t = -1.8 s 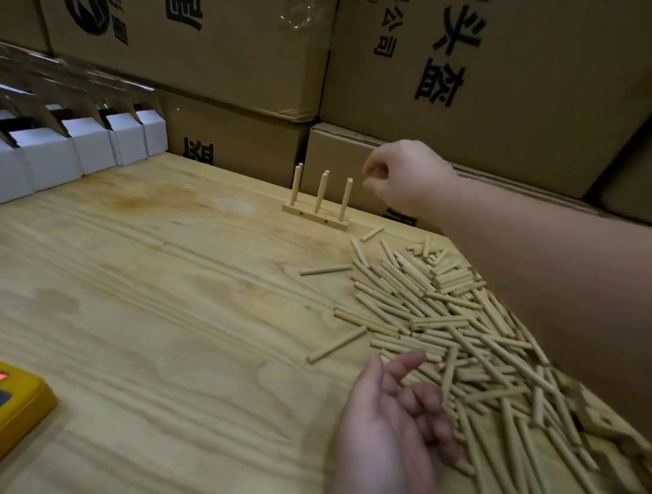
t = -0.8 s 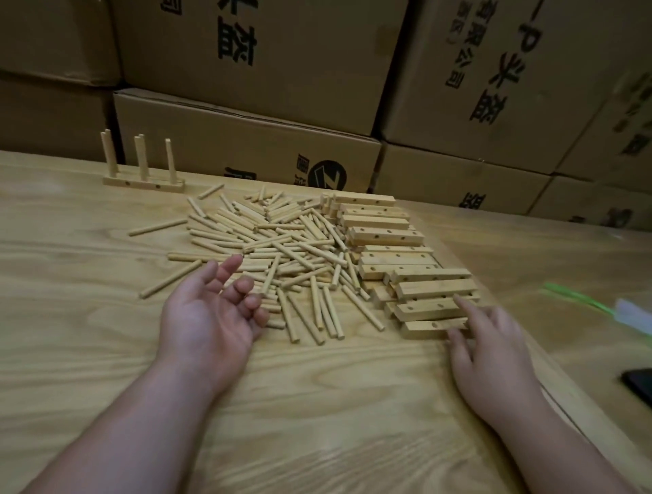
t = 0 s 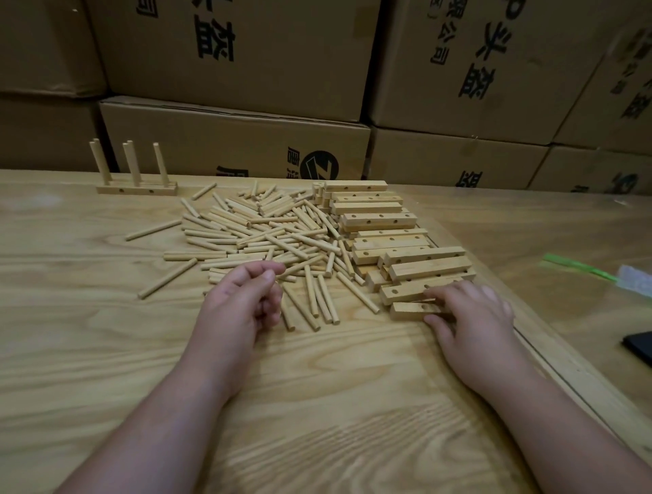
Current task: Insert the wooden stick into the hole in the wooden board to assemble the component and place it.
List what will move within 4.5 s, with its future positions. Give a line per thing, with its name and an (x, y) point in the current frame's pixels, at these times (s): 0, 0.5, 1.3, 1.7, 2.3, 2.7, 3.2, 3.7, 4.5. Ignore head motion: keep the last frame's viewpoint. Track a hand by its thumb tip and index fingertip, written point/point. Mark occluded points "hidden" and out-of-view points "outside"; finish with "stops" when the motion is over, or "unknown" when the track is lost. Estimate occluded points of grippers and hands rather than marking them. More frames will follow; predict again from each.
wooden bar with holes: (428, 311) (383, 269) (223, 283) (235, 283) (229, 291) (242, 292) (246, 293) (252, 299) (235, 308)
round wooden stick: hidden hidden hidden hidden (301, 235) (277, 249) (279, 244) (296, 245) (278, 249)
round wooden stick: hidden hidden hidden hidden (297, 230) (291, 229) (283, 227) (302, 197) (286, 207)
left hand: (267, 275)/(284, 269) (272, 269)/(277, 262) (206, 254)/(236, 247) (227, 257)/(247, 249) (213, 250)/(252, 252) (235, 253)/(260, 258) (247, 254)/(263, 253) (267, 263)/(284, 272) (235, 251)/(257, 258)
right hand: (427, 318)/(422, 297) (389, 279)/(381, 258) (286, 281)/(306, 294) (296, 312)/(317, 312) (291, 245)/(294, 265) (283, 253)/(278, 252) (289, 232)/(288, 252) (308, 204)/(303, 232) (298, 213)/(292, 249)

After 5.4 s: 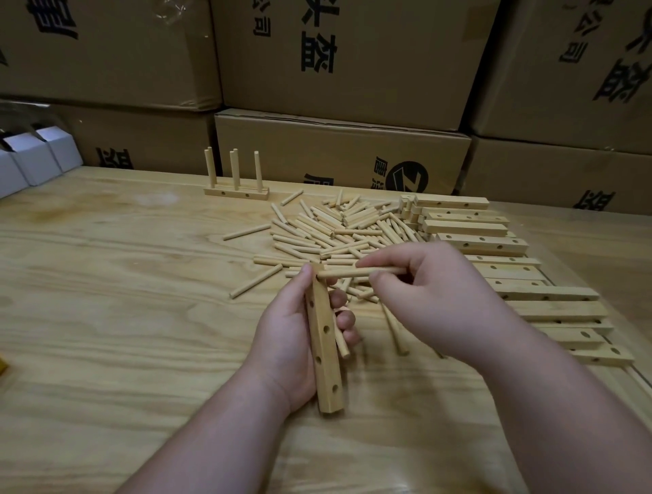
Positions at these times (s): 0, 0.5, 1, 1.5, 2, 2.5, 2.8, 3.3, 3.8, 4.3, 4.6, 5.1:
wooden bar with holes: (324, 337) (327, 341) (328, 347) (330, 350) (329, 351) (329, 352) (328, 349) (330, 331) (308, 316) (309, 321) (311, 323) (312, 325)
round wooden stick: (362, 272) (363, 278) (365, 280) (370, 281) (371, 283) (371, 282) (369, 281) (338, 253) (326, 244) (336, 251) (340, 253) (333, 254)
round wooden stick: (339, 336) (340, 353) (340, 360) (342, 364) (342, 363) (342, 366) (341, 364) (345, 337) (349, 306) (350, 303) (351, 305) (344, 307)
left hand: (315, 260)/(341, 282) (315, 261)/(339, 279) (319, 267)/(345, 287) (323, 268)/(345, 292) (326, 271)/(342, 294) (328, 271)/(346, 294) (324, 270)/(347, 285) (298, 261)/(351, 279) (275, 248)/(308, 255) (283, 247)/(306, 253) (286, 252)/(309, 256) (282, 255)/(318, 268)
right hand: (376, 270)/(354, 264) (349, 278)/(348, 281) (353, 279)/(352, 292) (358, 274)/(357, 282) (361, 275)/(358, 282) (359, 274)/(361, 283) (358, 273)/(355, 279) (330, 295)/(333, 328) (356, 289)/(347, 298) (337, 297)/(336, 303) (340, 300)/(341, 308) (333, 305)/(326, 321)

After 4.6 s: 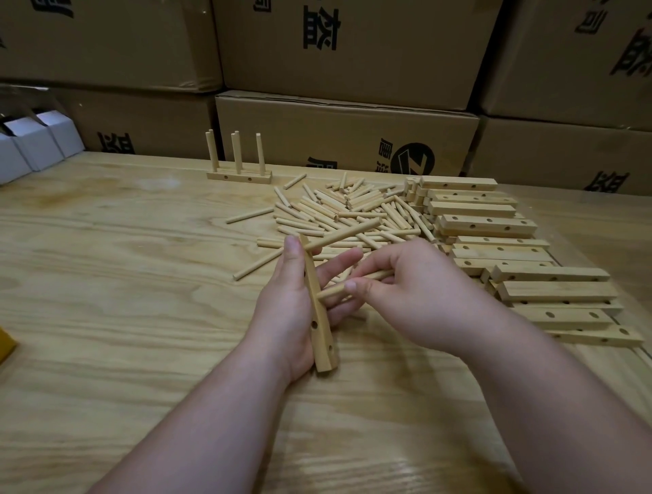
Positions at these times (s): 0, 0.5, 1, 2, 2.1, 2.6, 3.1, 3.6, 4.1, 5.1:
wooden bar with holes: (315, 304) (316, 306) (329, 272) (305, 273) (305, 273) (303, 271) (303, 268) (297, 268) (300, 269) (321, 252)
round wooden stick: (343, 233) (337, 235) (365, 204) (319, 203) (317, 202) (320, 202) (332, 205) (320, 203) (326, 204) (294, 185)
round wooden stick: (354, 284) (348, 287) (376, 257) (337, 244) (335, 243) (337, 243) (345, 251) (336, 247) (341, 249) (337, 208)
round wooden stick: hidden hidden hidden (345, 299) (344, 307) (360, 300) (351, 301) (338, 303) (339, 305) (388, 221)
left hand: (289, 232)/(312, 238) (284, 236)/(321, 249) (320, 238)/(352, 257) (294, 241)/(334, 254) (292, 240)/(334, 254) (290, 238)/(326, 251) (290, 237)/(322, 253) (282, 236)/(313, 250) (283, 236)/(317, 249) (325, 248)/(331, 232)
right hand: (344, 279)/(345, 288) (337, 285)/(330, 300) (359, 248)/(362, 244) (359, 305)/(369, 317) (357, 309)/(367, 317) (352, 298)/(358, 315) (337, 299)/(328, 314) (330, 299)/(314, 302) (334, 298)/(325, 313) (361, 248)/(361, 252)

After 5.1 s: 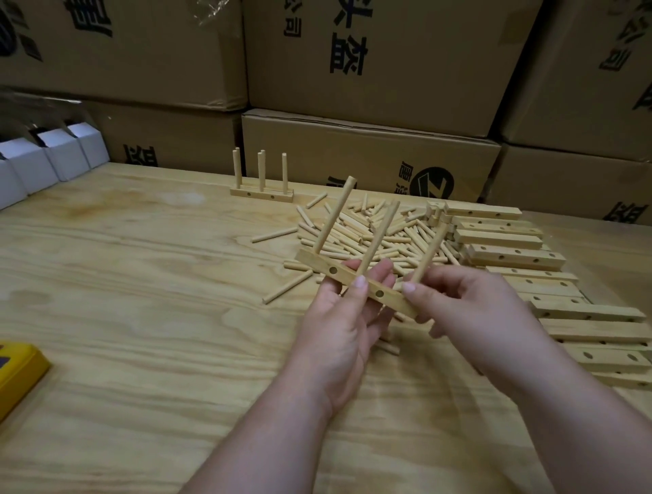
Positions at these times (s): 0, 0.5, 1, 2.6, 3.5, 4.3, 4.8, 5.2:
wooden bar with holes: (359, 282) (314, 253) hidden (263, 200) stops
wooden bar with holes: (591, 331) hidden hidden hidden (594, 324) (403, 315) (335, 296) (334, 298)
round wooden stick: (334, 215) (283, 201) hidden (237, 173) stops
round wooden stick: (377, 239) (328, 210) hidden (262, 175) stops
round wooden stick: (429, 256) (373, 220) hidden (286, 179) stops
left hand: (362, 279)/(367, 261) (329, 260)/(333, 251) unknown
right hand: (403, 281)/(402, 286) (352, 261)/(350, 259) unknown

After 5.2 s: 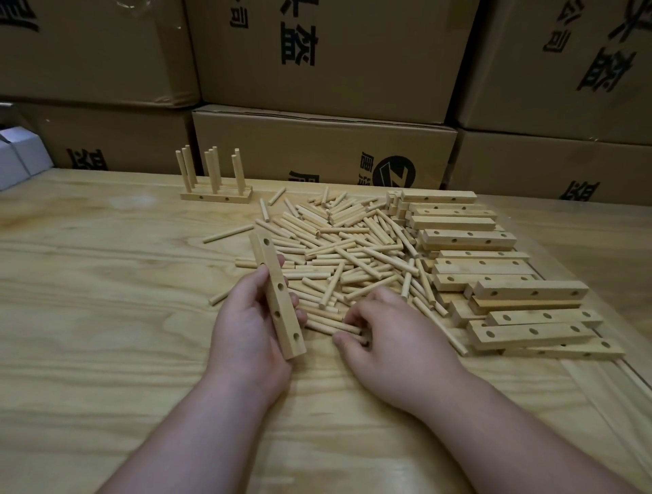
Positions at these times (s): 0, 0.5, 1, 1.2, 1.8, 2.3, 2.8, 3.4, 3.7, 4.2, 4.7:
wooden bar with holes: (278, 293) (278, 294) (291, 310) (296, 315) (303, 324) (302, 324) (304, 330) (298, 333) (300, 337) (303, 341) (305, 342)
round wooden stick: (334, 324) (330, 322) (342, 282) (344, 273) (354, 273) (353, 278) (362, 274) (354, 279) (356, 279) (359, 283) (359, 283)
round wooden stick: (331, 332) (326, 329) (347, 289) (348, 285) (362, 281) (359, 285) (366, 281) (355, 289) (359, 290) (362, 298) (362, 299)
left hand: (271, 265)/(288, 254) (271, 266)/(286, 255) (281, 281)/(299, 258) (279, 262)/(310, 258) (297, 258)/(315, 272) (302, 260)/(316, 265) (313, 263)/(322, 272) (312, 265)/(321, 286) (316, 266)/(322, 288) (322, 271)/(330, 288) (320, 271)/(330, 285)
right hand: (333, 329)/(344, 323) (335, 328)/(336, 317) (359, 295)/(352, 289) (367, 288)/(356, 276) (373, 283)/(362, 268) (373, 284)/(362, 274) (384, 277)/(372, 274) (372, 280)/(362, 282) (380, 278)/(368, 280) (382, 280)/(375, 294) (382, 278)/(375, 292)

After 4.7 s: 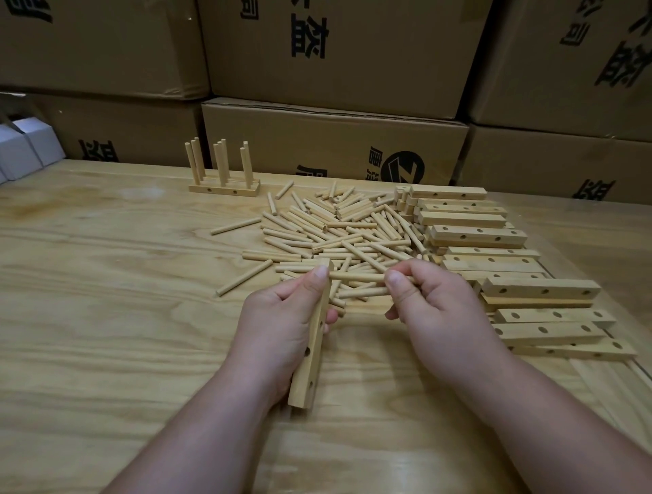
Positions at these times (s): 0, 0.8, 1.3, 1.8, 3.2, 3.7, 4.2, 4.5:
wooden bar with holes: (311, 334) (309, 298) (304, 292) (309, 293) (280, 283) (269, 278) stops
round wooden stick: (367, 277) (359, 239) (348, 229) (363, 240) (286, 207) stops
round wooden stick: (369, 292) (387, 266) (352, 287) (359, 291) (293, 250) (304, 249) stops
round wooden stick: hidden (327, 309) (327, 309) (327, 309) (333, 324) (346, 276) (324, 307) (323, 311)
left hand: (327, 263)/(338, 278) (303, 255)/(333, 265) (294, 250)/(327, 255) (313, 255)/(331, 255) (267, 256)/(298, 258) (254, 247)/(282, 240) stops
right hand: (389, 272)/(382, 286) (398, 261)/(399, 243) (360, 288)/(354, 280) (355, 294)/(350, 284) (341, 322)/(342, 303) (374, 285)/(367, 275) (357, 302)/(342, 298) (356, 303)/(340, 300)

